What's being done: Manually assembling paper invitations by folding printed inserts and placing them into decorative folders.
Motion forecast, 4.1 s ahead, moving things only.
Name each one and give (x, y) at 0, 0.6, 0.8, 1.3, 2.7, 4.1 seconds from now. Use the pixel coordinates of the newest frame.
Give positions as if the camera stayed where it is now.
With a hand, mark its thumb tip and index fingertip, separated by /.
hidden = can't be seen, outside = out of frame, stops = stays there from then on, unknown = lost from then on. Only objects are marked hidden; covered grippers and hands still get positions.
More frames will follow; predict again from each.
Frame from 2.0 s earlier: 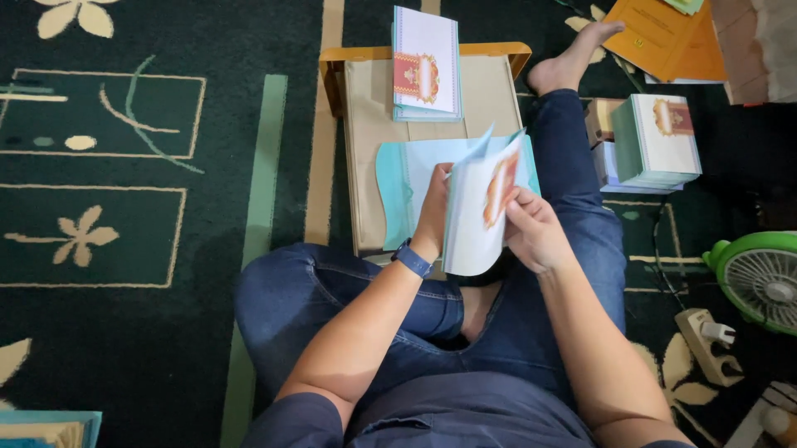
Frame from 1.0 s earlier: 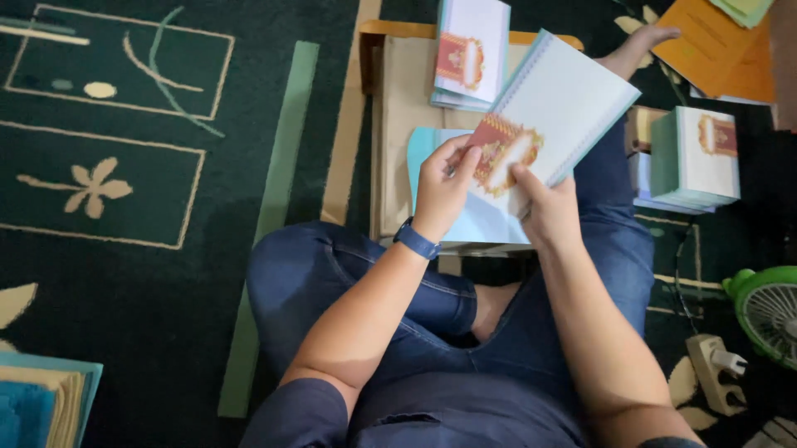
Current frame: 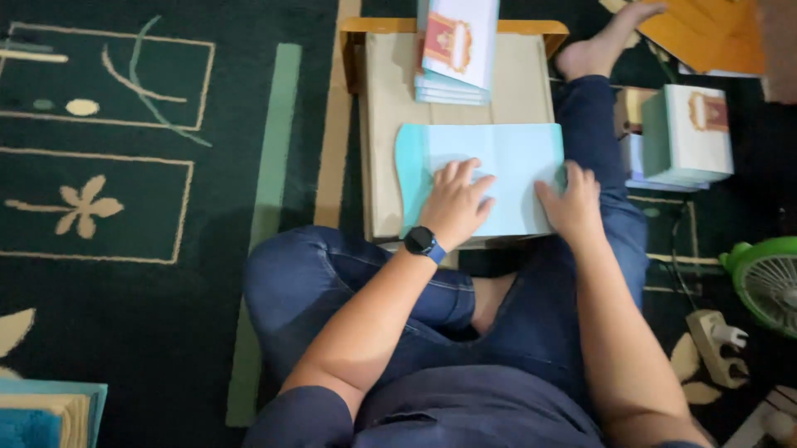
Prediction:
white and teal invitation card: (483, 178) (483, 182) (516, 168) (555, 234) (560, 229) (492, 17)
white and teal invitation card: hidden hidden hidden (424, 159) (424, 159) (433, 177)
left hand: (489, 200)/(492, 183) (511, 184)/(497, 177) (503, 187)/(493, 173) (510, 247)/(517, 226) (524, 218)/(520, 191) (548, 173)/(523, 176)
right hand: (539, 183)/(568, 159) (522, 202)/(509, 192) (551, 193)/(555, 172) (586, 224)/(540, 194) (559, 205)/(552, 199) (579, 164)/(562, 153)

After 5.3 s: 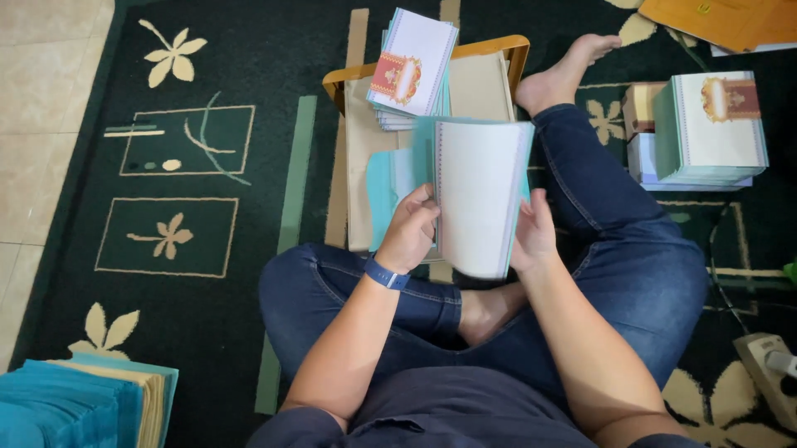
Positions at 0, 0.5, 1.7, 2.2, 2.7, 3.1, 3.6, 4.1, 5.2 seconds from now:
white and teal invitation card: (476, 195) (468, 212) (416, 76) (418, 82) hidden hidden hidden hidden hidden
stack of folded invitation cards: (411, 72) (411, 72) (411, 72) (418, 74) (417, 79) (442, 78) (459, 174) (450, 190) (420, 185)
left hand: (443, 205)/(447, 196) (435, 204)/(444, 197) (392, 80)/(388, 70) (410, 91)/(390, 84) (412, 91)/(396, 88) (421, 122)/(394, 83) (436, 181)/(408, 152) (429, 194)/(421, 170) (413, 185)/(384, 173)
right hand: (537, 184)/(494, 180) (493, 195)/(472, 194) (538, 176)/(539, 160) (471, 108)/(479, 101) (435, 91)/(455, 80) (439, 96)/(451, 51) (478, 187)/(490, 138) (474, 179)/(462, 173) (472, 190)/(460, 182)

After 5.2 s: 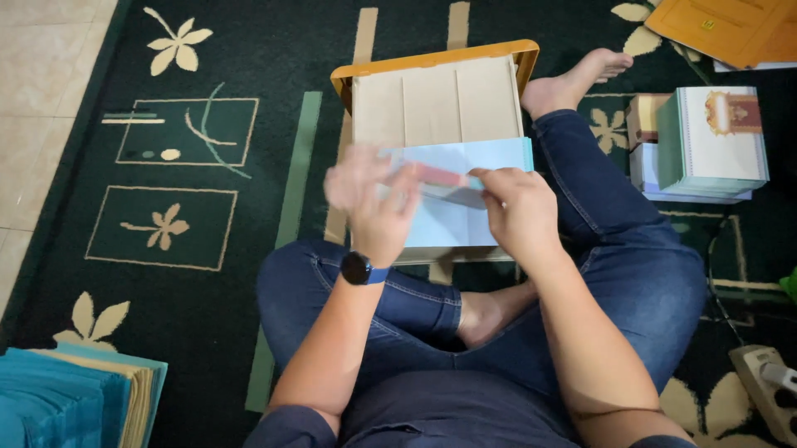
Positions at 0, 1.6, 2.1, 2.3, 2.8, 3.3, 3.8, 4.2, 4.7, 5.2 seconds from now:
stack of folded invitation cards: (433, 180) (756, 143) (730, 157) (725, 155) (724, 158) (726, 131) stops
white and teal invitation card: (448, 212) (448, 212) (448, 212) (448, 212) (448, 212) (448, 212) (435, 188) (435, 186) (462, 188) (461, 210)
left hand: (427, 180)/(399, 165) (698, 142)/(683, 135) (706, 160)/(683, 148) (701, 167)/(676, 149) (697, 164)/(679, 151) (533, 205)/(548, 195) (444, 201)/(447, 193) (448, 181)/(453, 188) (435, 181)/(439, 184) (433, 202)/(437, 190)
right hand: (484, 189)/(473, 179) outside unknown

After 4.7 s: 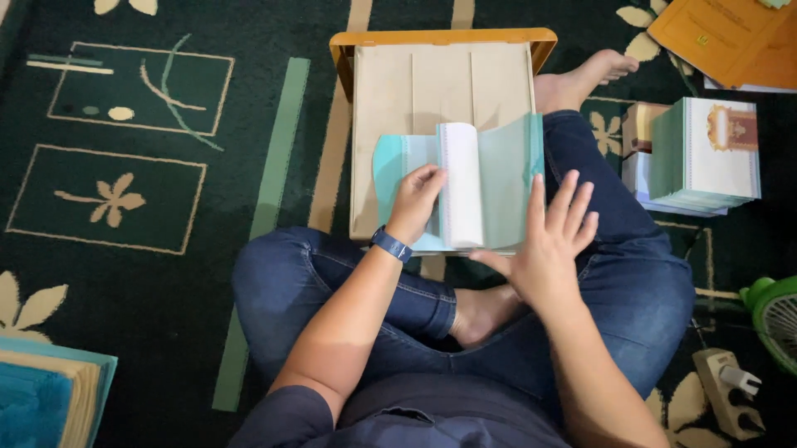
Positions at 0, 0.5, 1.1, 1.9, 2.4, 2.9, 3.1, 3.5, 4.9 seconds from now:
white and teal invitation card: (476, 184) (482, 210) (479, 216) (486, 199) (457, 189) (457, 76) (455, 70) stops
white and teal invitation card: (405, 174) (405, 174) (405, 174) (405, 174) (405, 174) (405, 174) (405, 174) (447, 188) (468, 213)
left hand: (447, 174)/(451, 177) (453, 199)/(458, 186) (464, 195)/(455, 173) (472, 191)/(471, 184) (440, 175)/(446, 174) (449, 200)/(455, 182) (482, 219)/(482, 186) (483, 208)/(479, 200) (460, 214)/(471, 189)
right hand: (470, 252)/(535, 179) (555, 246)/(507, 169) (492, 219)/(482, 209) (518, 202)/(505, 186) (486, 194)/(480, 197) (508, 82)/(505, 71) (510, 116)/(538, 86) (523, 203)/(529, 173) (571, 206)/(513, 180)

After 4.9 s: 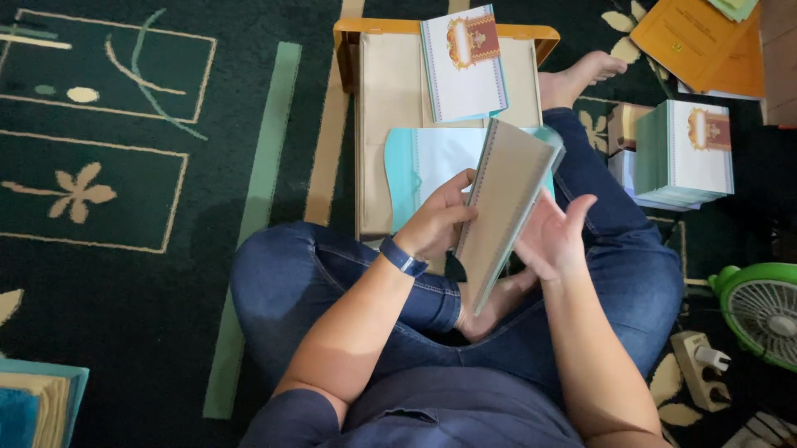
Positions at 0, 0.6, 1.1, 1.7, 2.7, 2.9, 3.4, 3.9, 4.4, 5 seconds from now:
white and teal invitation card: (506, 209) (492, 214) (462, 55) (465, 64) stops
white and teal invitation card: (436, 168) (436, 168) (436, 168) (436, 168) (487, 173) (507, 187) (527, 205) (512, 196) (477, 199) (483, 165)
left hand: (478, 210)/(489, 185) (463, 170)/(469, 163) (455, 185)/(462, 182) (486, 215)/(492, 193) (475, 191)/(480, 178) (479, 209)/(492, 184) (483, 205)/(486, 189) (474, 197)/(477, 177) (478, 184)/(490, 180) (460, 182)/(450, 150)
right hand: (586, 202)/(527, 177) (510, 206)/(512, 188) (496, 43)/(491, 34) (530, 165)/(558, 138) (543, 200)/(553, 175) (562, 192)/(570, 167) (567, 204)/(534, 190) (531, 205)/(508, 196) (513, 200)/(509, 210) (511, 159)/(515, 148)

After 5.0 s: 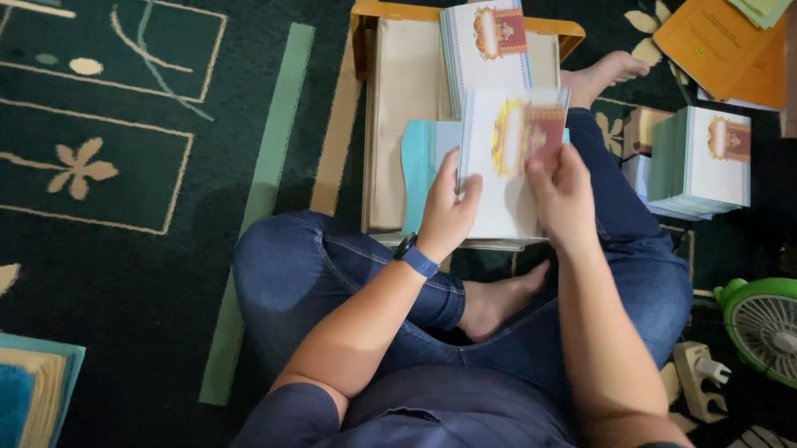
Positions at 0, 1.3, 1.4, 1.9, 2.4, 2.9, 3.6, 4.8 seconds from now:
white and teal invitation card: (513, 163) (497, 55) (497, 55) (497, 55) (497, 55) (497, 55) (497, 55) hidden
white and teal invitation card: (430, 156) (498, 178) (480, 177) (546, 147) (520, 177) (515, 185) (513, 182) (483, 57)
left hand: (480, 178)/(471, 145) (525, 236)/(512, 195) (528, 234)/(512, 189) (488, 183)/(465, 157) (486, 174)/(479, 199) (498, 184)/(497, 184) (493, 171)/(489, 191) (479, 65)/(435, 25)
right hand: (534, 156)/(538, 146) (593, 188)/(551, 179) (559, 196)/(520, 189) (556, 183)/(557, 174) (548, 197)/(602, 145) (544, 184)/(528, 169) (547, 174)/(530, 171) (512, 38)/(510, 38)

